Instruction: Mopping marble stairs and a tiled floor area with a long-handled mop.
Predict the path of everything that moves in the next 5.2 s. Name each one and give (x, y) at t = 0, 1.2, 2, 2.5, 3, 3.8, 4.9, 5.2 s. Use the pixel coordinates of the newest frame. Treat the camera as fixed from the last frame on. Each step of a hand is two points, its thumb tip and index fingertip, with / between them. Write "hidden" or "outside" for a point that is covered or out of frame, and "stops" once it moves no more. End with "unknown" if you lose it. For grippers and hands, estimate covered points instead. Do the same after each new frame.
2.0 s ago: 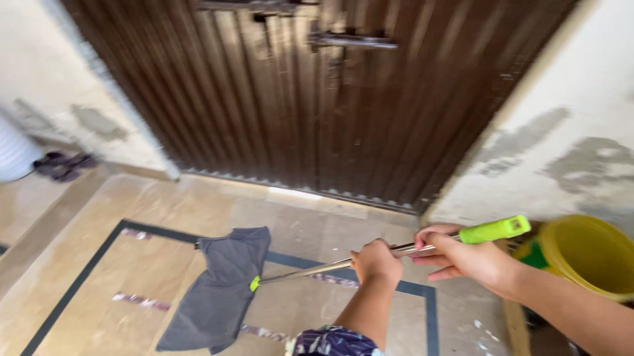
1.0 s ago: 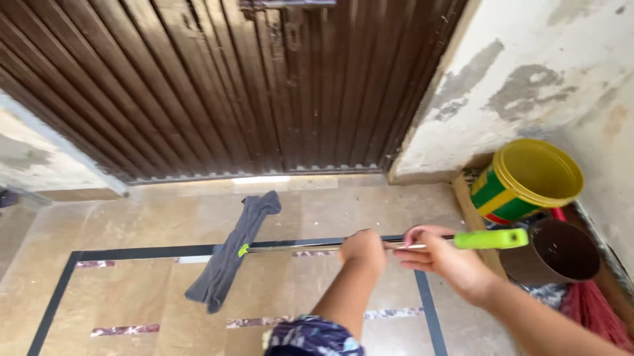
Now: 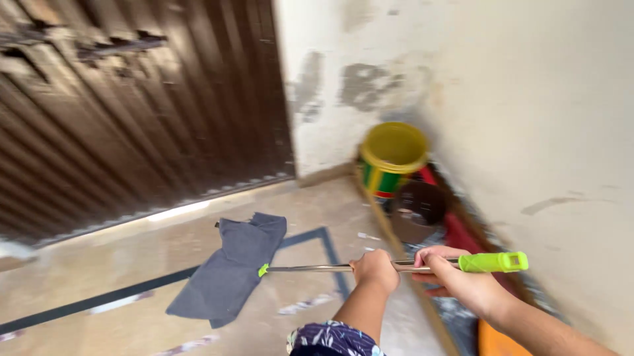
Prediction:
long-handled mop with green grip and grey cloth: (322, 268) (311, 293) outside outside outside outside hidden hidden
left hand: (390, 272)/(391, 272) (368, 320)/(363, 312) outside outside outside outside unknown
right hand: (426, 255)/(419, 269) (398, 331)/(382, 339) outside unknown

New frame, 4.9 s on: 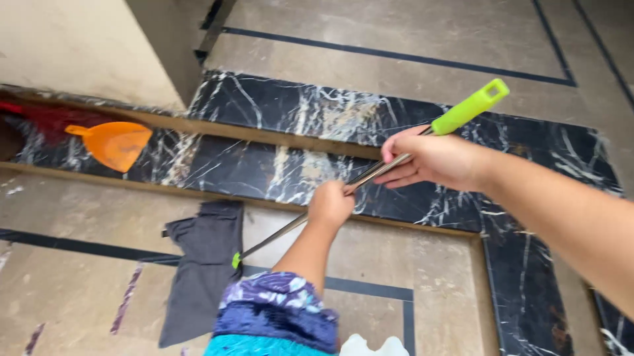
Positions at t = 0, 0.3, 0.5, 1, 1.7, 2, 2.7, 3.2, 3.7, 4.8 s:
long-handled mop with green grip and grey cloth: (287, 228) (229, 268) (171, 300) outside outside (250, 294) (327, 278) outside outside (458, 199)
left hand: (353, 192)/(347, 197) (300, 216)/(297, 217) (243, 229)/(244, 236) (81, 352)/(84, 348) (165, 296)/(160, 298) (277, 226)/(272, 232) (364, 221)/(358, 226) outside outside (458, 152)/(451, 153)
right hand: (391, 146)/(389, 162) (319, 185)/(319, 199) (243, 204)/(244, 219) outside (120, 290)/(135, 298) (298, 192)/(306, 204) (403, 179)/(407, 190) outside outside (523, 90)/(530, 106)

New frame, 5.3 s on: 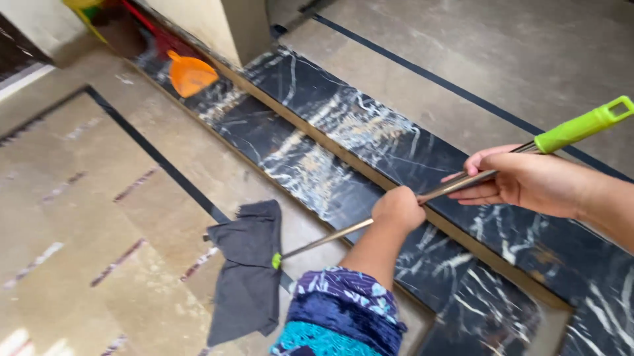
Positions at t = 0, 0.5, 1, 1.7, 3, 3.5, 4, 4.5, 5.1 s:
long-handled mop with green grip and grey cloth: (339, 234) (335, 246) (296, 234) (311, 230) outside outside outside outside outside
left hand: (422, 207)/(418, 205) (419, 239)/(411, 235) (363, 201)/(356, 200) (357, 196)/(352, 199) (405, 325)/(395, 326) outside (389, 287)/(383, 285) (343, 346)/(340, 345) outside
right hand: (476, 151)/(475, 175) (486, 205)/(484, 218) (399, 152)/(402, 164) (394, 150)/(390, 160) (488, 319)/(502, 336) outside (427, 242)/(427, 246) (372, 310)/(375, 319) outside

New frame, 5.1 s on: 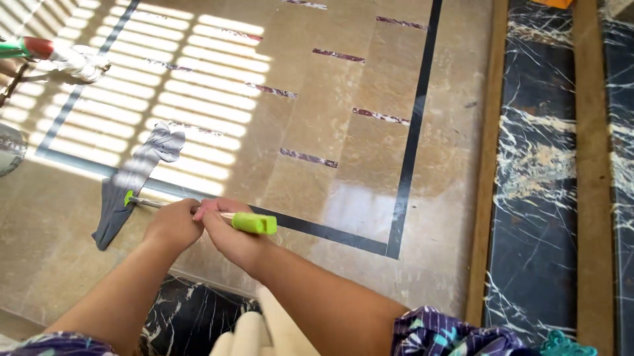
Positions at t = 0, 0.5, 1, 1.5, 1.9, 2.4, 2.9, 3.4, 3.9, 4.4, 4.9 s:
long-handled mop with green grip and grey cloth: (154, 204) (245, 198) (532, 255) (574, 260) (410, 223) (198, 200) (263, 213) outside outside outside hidden
left hand: (203, 214)/(200, 208) (292, 205)/(281, 201) (572, 242)/(552, 240) outside/(617, 254) (500, 226)/(490, 225) (255, 200)/(251, 200) (323, 193)/(320, 193) outside outside outside unknown
right hand: (204, 215)/(198, 221) (317, 196)/(311, 205) outside outside (608, 209)/(587, 216) (266, 189)/(257, 194) (360, 179)/(354, 187) outside outside unknown

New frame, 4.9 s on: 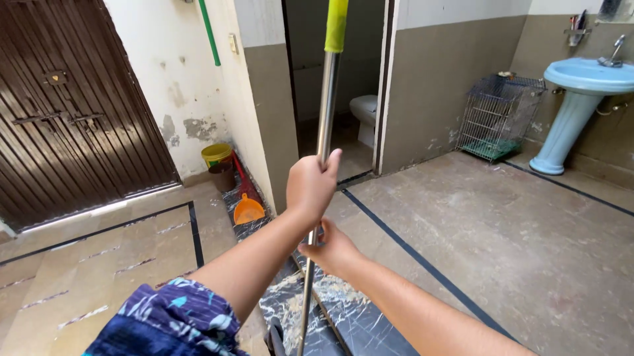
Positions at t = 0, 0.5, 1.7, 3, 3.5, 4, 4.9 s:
long-handled mop with green grip and grey cloth: (311, 259) (368, 191) (446, 73) (460, 52) (441, 76) (416, 105) (423, 86)
left hand: (340, 150)/(325, 179) (408, 51)/(387, 81) outside (478, 2)/(473, 8) (456, 35)/(453, 40) (426, 77)/(423, 79) (431, 58)/(422, 57)
right hand: (300, 248)/(313, 227) (365, 172)/(372, 167) (446, 69)/(449, 65) (466, 58)/(469, 54) (445, 77)/(446, 79) (424, 82)/(423, 85) (434, 61)/(429, 63)

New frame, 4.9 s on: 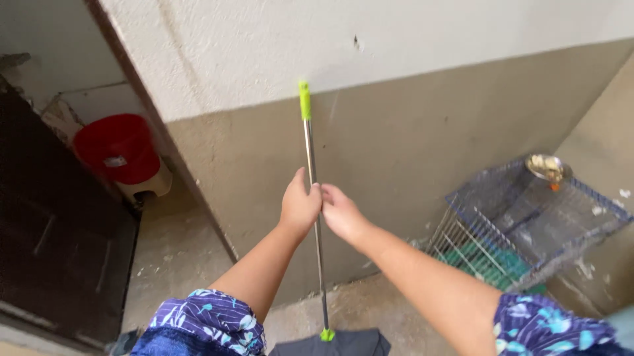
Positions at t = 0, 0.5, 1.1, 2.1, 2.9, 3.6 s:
long-handled mop with green grip and grey cloth: (317, 218) (315, 238) (315, 238) hidden hidden hidden
left hand: (314, 186)/(298, 170) (326, 323)/(329, 306) outside unknown
right hand: (318, 197)/(317, 187) (338, 327)/(350, 292) outside unknown

